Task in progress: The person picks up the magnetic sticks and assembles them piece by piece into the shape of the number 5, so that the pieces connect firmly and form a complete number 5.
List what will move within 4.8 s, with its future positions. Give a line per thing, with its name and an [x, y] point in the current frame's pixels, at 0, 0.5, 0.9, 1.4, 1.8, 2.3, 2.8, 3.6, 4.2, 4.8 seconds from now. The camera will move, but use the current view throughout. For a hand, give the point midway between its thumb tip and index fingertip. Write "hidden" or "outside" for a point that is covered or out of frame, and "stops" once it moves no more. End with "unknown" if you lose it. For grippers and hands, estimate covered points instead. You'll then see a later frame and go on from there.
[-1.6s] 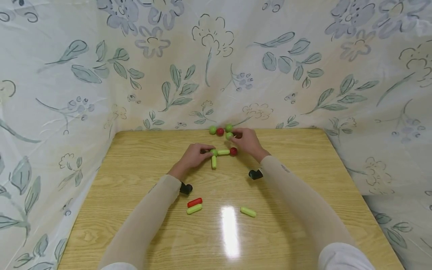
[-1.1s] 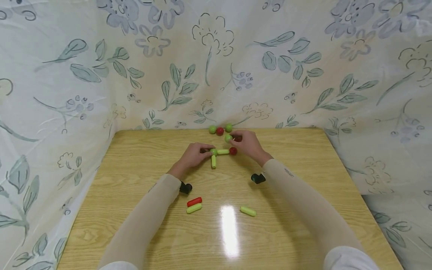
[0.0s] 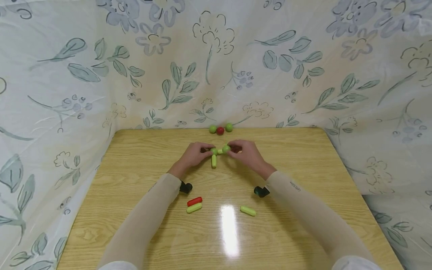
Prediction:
green magnetic ball: [226, 149] [222, 157] [219, 164] [216, 170] stops
right hand: [228, 150] [224, 158] [221, 165] [216, 171] [216, 172] [214, 171] [214, 171] [214, 171] [219, 170] [242, 179]

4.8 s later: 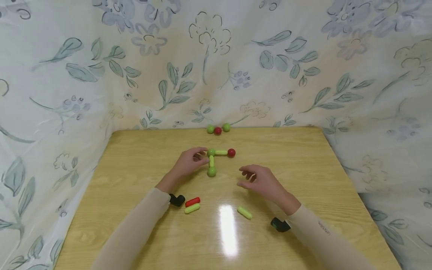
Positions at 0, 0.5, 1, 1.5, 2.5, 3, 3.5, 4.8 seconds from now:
lime green magnetic stick: [244, 213] [244, 213] [244, 212] [244, 203] [237, 178] [234, 172] [231, 170] [224, 171]
left hand: [210, 155] [213, 171] [214, 172] stops
right hand: [240, 179] [242, 205] [243, 213] [244, 205] [238, 179] [235, 173] [231, 171] [223, 171]

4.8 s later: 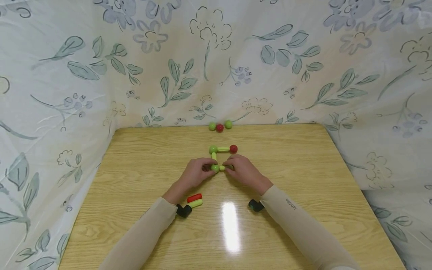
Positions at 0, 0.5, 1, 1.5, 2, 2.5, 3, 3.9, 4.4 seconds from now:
right hand: [225, 168] [225, 169] [225, 168] [227, 166] [232, 151] [233, 135] [233, 127] stops

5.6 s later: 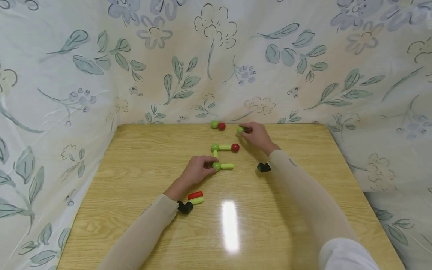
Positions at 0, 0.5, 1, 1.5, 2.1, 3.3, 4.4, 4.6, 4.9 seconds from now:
green magnetic ball: [240, 130] [241, 132] [241, 133] [243, 137] [244, 145] [234, 161] stops
left hand: [219, 167] [219, 166] [219, 166] [219, 166] [219, 164] [216, 162] [210, 159] [204, 165] [197, 179]
right hand: [241, 129] [243, 131] [243, 134] [244, 137] [245, 146] [235, 162] stops

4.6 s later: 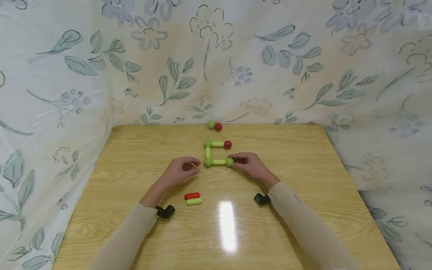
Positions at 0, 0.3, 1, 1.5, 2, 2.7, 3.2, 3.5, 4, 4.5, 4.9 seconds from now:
red magnetic stick: [192, 196] [192, 196] [193, 200] [193, 199] [195, 191] [217, 180] [225, 175] [228, 175] [230, 173] stops
left hand: [201, 167] [194, 181] [193, 196] [196, 199] [198, 193] [220, 183] [228, 179] [231, 178] [233, 176] stops

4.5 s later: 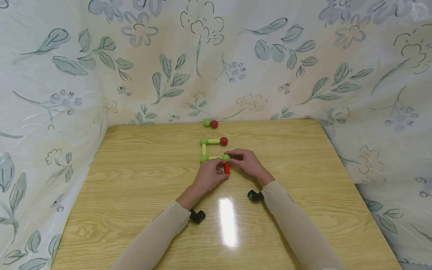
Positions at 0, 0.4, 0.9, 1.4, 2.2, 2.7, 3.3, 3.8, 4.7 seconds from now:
green magnetic ball: [207, 122] [207, 122] [207, 122] [207, 122] [207, 122] [207, 122] [207, 122] [206, 123] [198, 130]
left hand: [229, 171] [229, 171] [222, 166] [205, 149] [202, 126] [204, 122] [209, 121] [208, 122] [200, 130]

